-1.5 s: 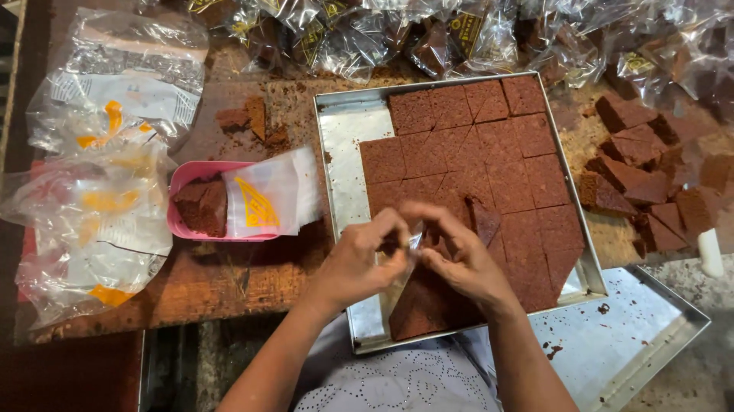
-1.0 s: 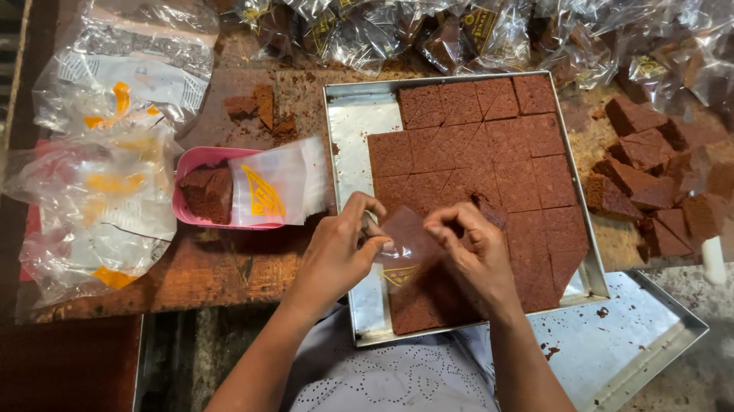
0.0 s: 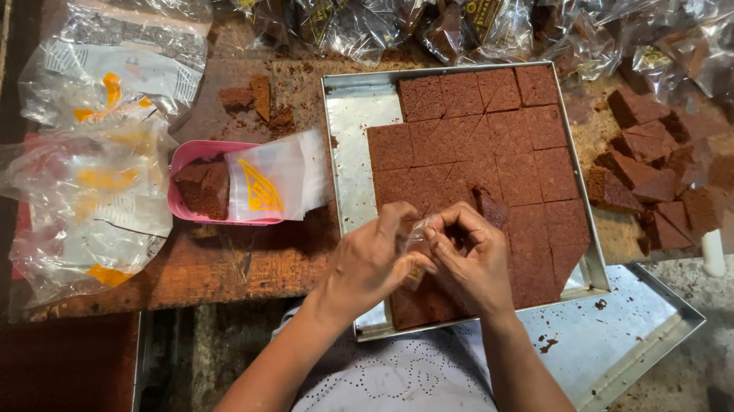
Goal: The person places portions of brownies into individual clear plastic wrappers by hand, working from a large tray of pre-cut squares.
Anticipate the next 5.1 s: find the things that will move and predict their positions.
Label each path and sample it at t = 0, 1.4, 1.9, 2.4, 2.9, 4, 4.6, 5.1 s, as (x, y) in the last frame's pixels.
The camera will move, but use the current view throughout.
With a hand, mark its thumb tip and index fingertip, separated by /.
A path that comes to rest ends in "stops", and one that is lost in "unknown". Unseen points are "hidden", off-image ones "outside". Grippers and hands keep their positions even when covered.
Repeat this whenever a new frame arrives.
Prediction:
brownie triangle: (491, 206) (423, 204) (408, 246) hidden hidden hidden hidden hidden
clear plastic wrapper: (416, 246) (398, 173) (414, 234) hidden hidden hidden hidden hidden
brownie triangle: (384, 140) (384, 140) (384, 140) (384, 140) (382, 146) (436, 204) (415, 213) hidden
clear plastic wrapper: hidden hidden hidden hidden hidden (341, 179) (397, 204) hidden
left hand: (422, 248)/(417, 216) (413, 235)/(448, 195) (311, 189)/(307, 161) (296, 183)/(275, 187) (289, 200)/(290, 187) (356, 216)/(373, 168) (419, 255)/(447, 207) (290, 191)/(294, 177)
right hand: (419, 232)/(427, 236) (420, 240)/(424, 221) (426, 264)/(411, 261) (396, 146)/(372, 121) (395, 161)/(381, 121) (461, 228)/(445, 190) (422, 267)/(413, 257) (354, 231)/(367, 200)

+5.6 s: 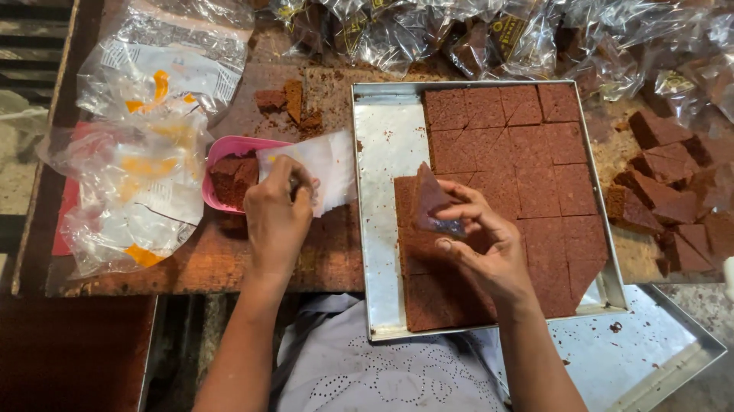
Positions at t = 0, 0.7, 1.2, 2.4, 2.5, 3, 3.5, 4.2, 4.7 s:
brownie triangle: (435, 204) (406, 227) (416, 203) hidden hidden hidden hidden hidden hidden
clear plastic wrapper: hidden (343, 169) (412, 185) hidden hidden hidden hidden hidden hidden
brownie triangle: (406, 190) (406, 190) hidden (424, 188) (434, 185) (415, 223) (427, 220) hidden hidden
clear plastic wrapper: hidden hidden hidden hidden hidden (354, 177) (416, 203) hidden hidden
brownie triangle: hidden hidden hidden (421, 214) (421, 214) hidden hidden (430, 207) (422, 238)
left hand: (314, 181)/(309, 180) (365, 220)/(374, 186) (434, 239)/(451, 211) (311, 191)/(319, 180) (308, 195)/(323, 177) (382, 234)/(402, 186) (429, 246)/(458, 219) (308, 181)/(317, 174) (315, 197)/(326, 174)
right hand: (438, 241)/(441, 215) (417, 249)/(422, 221) (430, 236)/(432, 229) (431, 203)/(433, 179) (443, 203)/(441, 177) (426, 243)/(432, 208) (426, 244)/(412, 219) (445, 221)/(434, 196) (416, 249)/(433, 227)

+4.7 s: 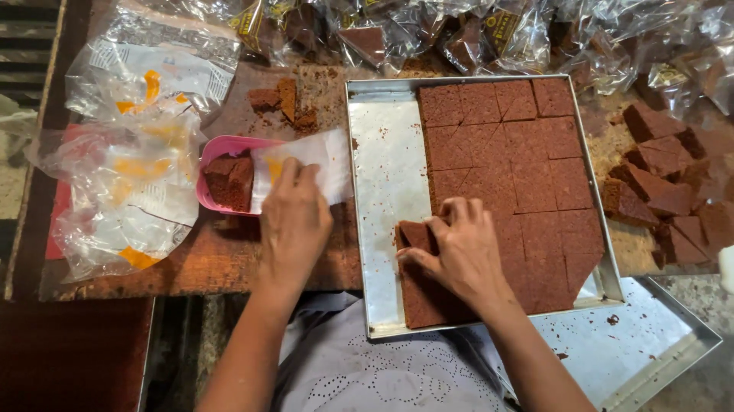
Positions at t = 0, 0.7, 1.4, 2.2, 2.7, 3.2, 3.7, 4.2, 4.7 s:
brownie triangle: (417, 236) (417, 220) (394, 180) hidden hidden hidden hidden hidden hidden
clear plastic wrapper: hidden (349, 186) (397, 178) hidden hidden hidden hidden hidden hidden
brownie triangle: (410, 239) (410, 239) (410, 239) (410, 239) (426, 211) (430, 206) (411, 201) (396, 252) hidden
clear plastic wrapper: hidden hidden hidden hidden hidden hidden (380, 185) (393, 238) hidden
left hand: (309, 197)/(319, 173) (375, 239)/(396, 171) (413, 235)/(441, 186) (309, 180)/(313, 168) (313, 177)/(311, 171) (301, 188)/(310, 166) (390, 237)/(413, 182) (393, 211)/(400, 176) (320, 179)/(308, 175)
right hand: (411, 247)/(429, 225) (435, 228)/(452, 227) (413, 235)/(419, 220) (425, 222)/(417, 195) (424, 232)/(430, 208) (448, 221)/(442, 198) (410, 225)/(426, 201) (423, 269)/(419, 263) (416, 259)/(414, 241)

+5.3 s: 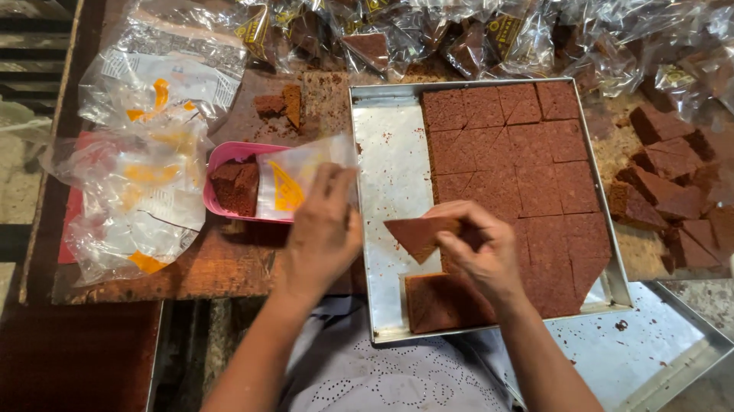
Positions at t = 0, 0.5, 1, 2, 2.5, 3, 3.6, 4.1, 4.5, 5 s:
brownie triangle: (420, 235) (410, 208) hidden hidden hidden hidden hidden hidden hidden hidden
clear plastic wrapper: (327, 164) (402, 184) hidden hidden hidden hidden hidden hidden hidden hidden
brownie triangle: (420, 293) (420, 293) (420, 293) (415, 227) (427, 215) hidden hidden hidden hidden hidden
clear plastic wrapper: hidden hidden hidden (343, 184) (412, 191) hidden hidden hidden hidden hidden
brownie triangle: (438, 314) (438, 314) (438, 314) (438, 314) (438, 314) (438, 314) (409, 229) (434, 216) hidden hidden
clear plastic wrapper: hidden hidden hidden hidden hidden hidden (321, 164) (426, 227) hidden hidden
brownie triangle: (436, 105) (436, 105) (436, 105) (436, 105) (436, 105) (436, 105) (436, 105) (436, 105) (431, 103) (482, 135)
left hand: (349, 215)/(359, 175) (431, 245)/(461, 208) (326, 192)/(325, 147) (372, 229)/(390, 177) (444, 258)/(486, 229) (305, 193)/(315, 170) (337, 220)/(350, 176) (416, 259)/(443, 225) (322, 199)/(319, 164) (301, 204)/(317, 186)
right hand: (430, 243)/(429, 227) (413, 234)/(430, 192) (496, 212)/(497, 140) (445, 239)/(433, 214) (406, 249)/(398, 238) (407, 255)/(411, 224) (429, 249)/(411, 217) (448, 196)/(439, 189) (408, 121)/(446, 87) (483, 148)/(485, 123)

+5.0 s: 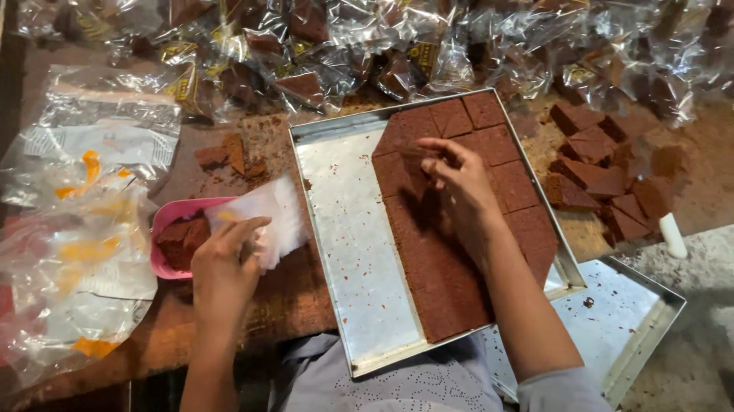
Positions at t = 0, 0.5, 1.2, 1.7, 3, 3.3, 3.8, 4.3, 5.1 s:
brownie triangle: (417, 152) (375, 260) (386, 242) (363, 238) hidden hidden hidden hidden hidden
clear plastic wrapper: hidden (292, 208) (333, 212) (341, 219) hidden hidden hidden hidden hidden
brownie triangle: (396, 133) (396, 133) (396, 133) (396, 133) (396, 133) (396, 133) (396, 133) (403, 126) (351, 220)
clear plastic wrapper: hidden hidden (290, 250) (290, 250) (332, 272) (330, 254) (363, 325) (347, 297) (331, 219)
left hand: (255, 249)/(268, 228) (327, 244)/(327, 211) (354, 263)/(362, 202) (368, 285)/(393, 226) (341, 301)/(327, 254) (334, 260)/(335, 249) (330, 292)/(315, 286) (319, 304)/(325, 290) (379, 271)/(384, 216)
right hand: (419, 165)/(418, 141) (396, 271)/(390, 244) (395, 258)/(406, 243) (383, 278)/(381, 267) (334, 255)/(333, 246) (349, 280)/(343, 225) (382, 221)/(370, 211) (410, 140)/(405, 115) (371, 261)/(368, 232)

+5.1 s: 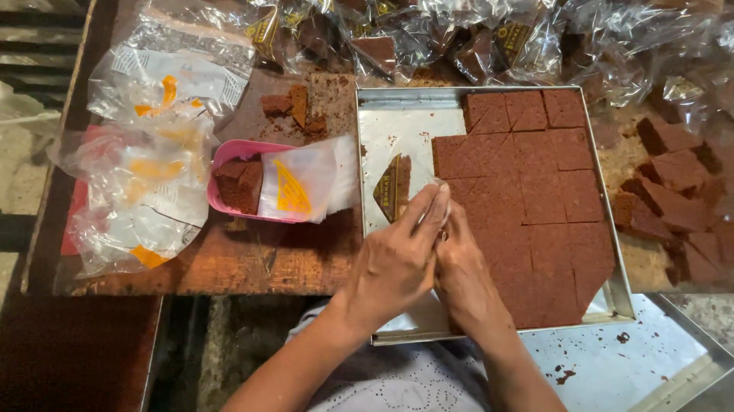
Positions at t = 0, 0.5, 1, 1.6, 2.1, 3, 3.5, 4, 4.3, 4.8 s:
brownie triangle: (411, 195) (481, 185) hidden hidden hidden hidden hidden hidden hidden hidden
clear plastic wrapper: (401, 187) (487, 176) hidden hidden hidden hidden hidden hidden hidden hidden
brownie triangle: (447, 150) (447, 150) (453, 145) (438, 207) (415, 213) (386, 201) (454, 221) hidden hidden hidden
clear plastic wrapper: hidden hidden hidden hidden hidden (393, 198) (459, 210) hidden hidden hidden
brownie triangle: (464, 165) (464, 165) (464, 165) (464, 165) (464, 165) (464, 165) (464, 165) (435, 154) (444, 189) (394, 205)
left hand: (430, 251)/(451, 196) (326, 181)/(317, 157) (324, 193)/(320, 192) (321, 192)/(315, 179) (323, 205)/(332, 187) (417, 250)/(449, 209) (374, 195)/(364, 165) (326, 187)/(314, 183) (310, 202)/(322, 186) (360, 229)/(372, 168)
right hand: (422, 241)/(425, 211) (508, 199)/(493, 192) (454, 151)/(460, 140) (438, 221)/(457, 202) (429, 225)/(438, 210) (415, 257)/(412, 233) (464, 212)/(466, 220) (446, 177)/(430, 170) (465, 196)/(477, 182) (411, 221)/(430, 213)

